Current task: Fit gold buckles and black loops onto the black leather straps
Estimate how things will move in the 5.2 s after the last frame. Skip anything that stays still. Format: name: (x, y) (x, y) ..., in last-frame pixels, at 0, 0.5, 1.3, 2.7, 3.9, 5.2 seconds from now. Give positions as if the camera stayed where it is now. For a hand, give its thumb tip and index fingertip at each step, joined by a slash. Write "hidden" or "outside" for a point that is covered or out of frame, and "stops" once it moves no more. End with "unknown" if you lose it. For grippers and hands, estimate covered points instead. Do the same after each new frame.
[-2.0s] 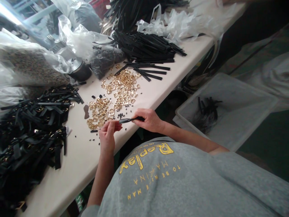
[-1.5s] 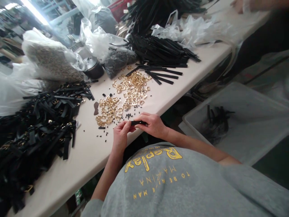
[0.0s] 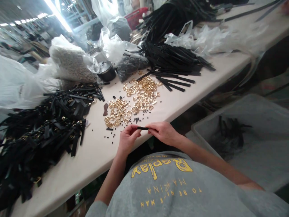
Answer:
black leather strap: (143, 128) (143, 127) (153, 116) (142, 116) (147, 127) (145, 134)
small black loop: (114, 97) (114, 97) (116, 97) (135, 117) (143, 127) hidden
left hand: (141, 130)/(139, 129) (139, 128)/(139, 129) (118, 99)/(118, 99) (137, 115)/(134, 113) (142, 127)/(140, 125) (126, 123)/(127, 121)
right hand: (149, 131)/(144, 130) (148, 128)/(143, 126) (152, 116)/(152, 118) (143, 115)/(143, 116) (147, 129)/(144, 120) (146, 136)/(148, 138)

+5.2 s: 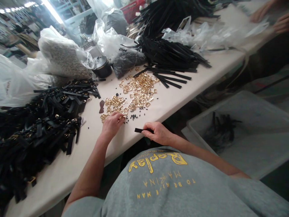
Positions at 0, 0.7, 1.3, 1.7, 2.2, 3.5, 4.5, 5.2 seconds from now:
black leather strap: (143, 131) (144, 125) (149, 118) (149, 120) (150, 130) (153, 122) (151, 126) (152, 125)
gold buckle: hidden (124, 117) (137, 115) (140, 115) (139, 121) (148, 121) (145, 126) (148, 125)
left hand: (123, 120)/(124, 118) (125, 120)/(125, 117) (134, 117)/(135, 110) (140, 115)/(137, 112) (143, 117)/(141, 112) (148, 123)/(145, 119) (143, 123)/(141, 121) (147, 128)/(144, 125)
right hand: (143, 132)/(145, 135) (145, 126)/(147, 129) (149, 119)/(150, 123) (149, 122)/(151, 125) (148, 126)/(148, 131) (149, 124)/(149, 126) (150, 128)/(148, 131) (149, 127)/(153, 130)

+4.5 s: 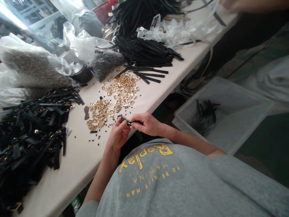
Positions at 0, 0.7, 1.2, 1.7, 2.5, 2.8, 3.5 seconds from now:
left hand: (127, 121)/(125, 119) (131, 125)/(129, 122) (127, 122)/(124, 121) (130, 121)/(129, 120) (131, 123)/(130, 122) (130, 124)/(131, 120) (127, 126)/(126, 126)
right hand: (133, 125)/(132, 128) (132, 124)/(137, 126) (136, 124)/(136, 125) (135, 123)/(135, 125) (133, 123)/(135, 124) (132, 121)/(137, 123) (124, 117)/(130, 118)

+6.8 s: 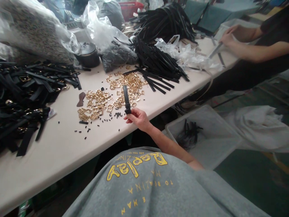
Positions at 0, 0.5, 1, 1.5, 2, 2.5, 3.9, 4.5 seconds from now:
black leather strap: (127, 101) (126, 101) (125, 102) (125, 101) (125, 101) (122, 103) (121, 109) (121, 108)
small black loop: (102, 89) (102, 89) (102, 89) (102, 88) (104, 88) (118, 112) (121, 114) (122, 114)

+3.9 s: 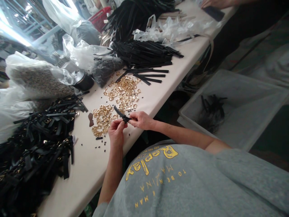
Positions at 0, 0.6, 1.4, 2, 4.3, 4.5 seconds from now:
small black loop: (125, 121) (126, 120) (126, 121) (125, 122) (130, 119) (131, 119)
left hand: (123, 122)/(122, 122) (124, 122)/(122, 123) (125, 123)/(123, 120) (125, 122)/(124, 120) (129, 123)/(127, 119) (131, 122)/(130, 118)
right hand: (128, 122)/(133, 124) (126, 121)/(133, 123) (128, 121)/(132, 123) (128, 122)/(133, 124) (134, 123)/(132, 124) (135, 121)/(133, 123)

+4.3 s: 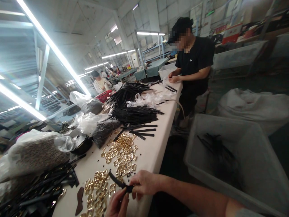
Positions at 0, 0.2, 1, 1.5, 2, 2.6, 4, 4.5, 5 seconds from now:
black leather strap: (120, 183) (120, 182) (120, 180) (115, 187) (112, 192) (114, 195) (116, 190) (113, 192) (113, 189)
left hand: (129, 197)/(125, 189) (130, 194)/(129, 188) (129, 193)/(129, 185) (117, 191)/(119, 190) (123, 190)/(121, 188) (127, 194)/(124, 185) (124, 188)/(124, 190) (124, 188)/(121, 186) (125, 187)/(124, 187)
right hand: (134, 194)/(132, 197) (135, 191)/(134, 195) (129, 191)/(127, 191) (130, 187)/(130, 189) (129, 188)/(131, 191) (130, 190)/(131, 192) (129, 193)/(134, 194) (127, 188)/(130, 189) (127, 188)/(131, 191)

